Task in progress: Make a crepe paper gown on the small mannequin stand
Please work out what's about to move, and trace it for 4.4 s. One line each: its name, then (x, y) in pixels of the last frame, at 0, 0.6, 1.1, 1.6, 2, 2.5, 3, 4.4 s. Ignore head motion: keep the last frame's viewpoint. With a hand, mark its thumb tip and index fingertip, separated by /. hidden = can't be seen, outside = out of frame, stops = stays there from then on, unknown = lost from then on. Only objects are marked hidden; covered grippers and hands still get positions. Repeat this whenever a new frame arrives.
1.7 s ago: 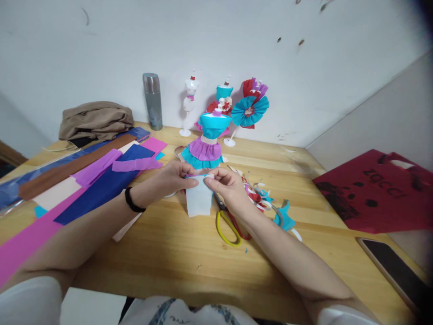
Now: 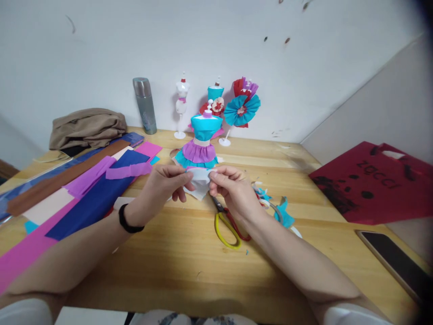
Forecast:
stack of white, teal and purple crepe paper strips: (198, 183) (195, 210) (187, 237) (194, 190) (194, 194) (194, 193) (195, 189) (197, 186)
left hand: (198, 174)/(191, 188) (190, 183)/(185, 189) (195, 213)/(192, 212) (195, 175)/(192, 189) (198, 175)/(194, 185) (197, 174)/(196, 185) (197, 173)/(194, 183) (190, 167)/(192, 174)
right hand: (208, 173)/(212, 176) (214, 178)/(206, 176) (191, 209)/(190, 210) (205, 179)/(209, 181) (200, 181)/(210, 182) (203, 180)/(205, 171) (205, 175)/(211, 170) (214, 169)/(224, 171)

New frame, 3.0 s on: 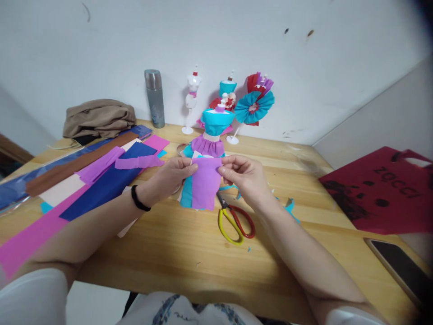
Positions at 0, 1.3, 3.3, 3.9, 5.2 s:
stack of white, teal and purple crepe paper strips: (202, 182) (204, 179) (203, 190) (203, 191) (205, 186)
left hand: (205, 167)/(201, 177) (198, 161)/(200, 168) unknown
right hand: (213, 169)/(218, 165) (222, 164)/(232, 167) (210, 183)/(217, 177) (209, 177)/(225, 183) (211, 180)/(218, 177)

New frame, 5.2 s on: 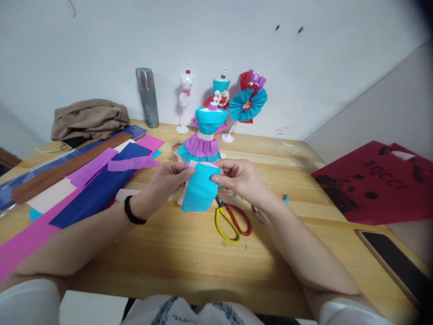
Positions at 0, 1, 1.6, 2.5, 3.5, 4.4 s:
left hand: (203, 169)/(188, 185) (203, 174)/(194, 184) (201, 174)/(193, 188) (207, 180)/(201, 191) (202, 171)/(194, 179) (199, 168)/(185, 179)
right hand: (206, 180)/(213, 177) (210, 177)/(221, 179) (212, 183)/(215, 180) (211, 185)/(213, 186) (207, 173)/(217, 179) (211, 169)/(214, 168)

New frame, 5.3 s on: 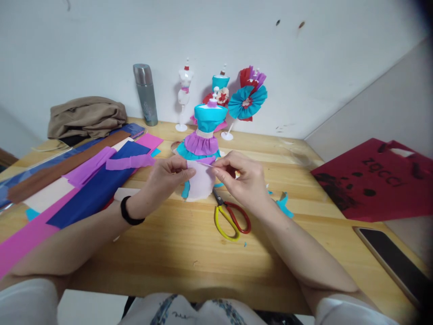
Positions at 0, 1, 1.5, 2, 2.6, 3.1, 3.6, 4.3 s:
left hand: (197, 171)/(188, 180) (198, 165)/(188, 172) (198, 166)/(184, 175) (203, 166)/(190, 173) (207, 174)/(200, 178) (204, 167)/(191, 175) (204, 165)/(193, 175) (203, 173)/(190, 183)
right hand: (213, 167)/(212, 170) (203, 174)/(209, 178) (203, 175)/(214, 182) (201, 177)/(209, 179) (205, 171)/(219, 179) (203, 174)/(211, 180) (204, 171)/(216, 181) (205, 169)/(212, 176)

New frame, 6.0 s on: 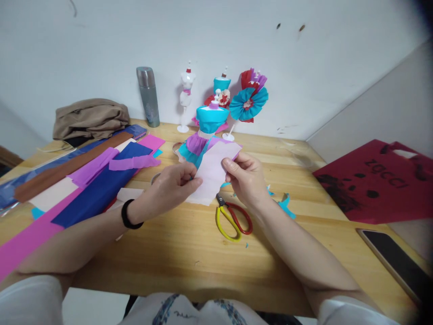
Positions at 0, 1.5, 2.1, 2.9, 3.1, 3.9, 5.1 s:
stack of white, teal and purple crepe paper strips: (212, 172) (212, 170) (207, 175) (204, 183) (204, 178) (203, 173) (206, 171)
left hand: (202, 180)/(188, 187) (203, 183)/(199, 162) (208, 177)/(201, 171) (207, 177)/(198, 181) (206, 175)/(198, 176) (202, 170)/(193, 186) (206, 169)/(198, 172)
right hand: (221, 160)/(221, 164) (219, 162)/(221, 167) (213, 167)/(219, 175) (209, 171)/(209, 175) (208, 172)/(215, 181) (207, 174)/(208, 170) (214, 169)/(216, 172)

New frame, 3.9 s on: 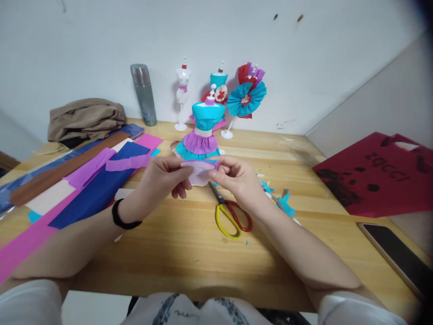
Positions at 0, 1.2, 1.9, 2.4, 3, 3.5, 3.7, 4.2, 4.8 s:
left hand: (198, 168)/(190, 185) (202, 167)/(195, 171) (203, 168)/(193, 171) (201, 171)/(192, 174) (200, 170)/(190, 174) (198, 170)/(189, 174) (193, 167)/(194, 166) (189, 165)/(192, 168) (195, 167)/(192, 169)
right hand: (204, 173)/(206, 168) (211, 167)/(214, 170) (210, 168)/(214, 171) (209, 173)/(216, 175) (208, 174)/(221, 176) (208, 171)/(206, 164) (208, 168)/(204, 165) (207, 167)/(212, 165) (208, 169)/(213, 169)

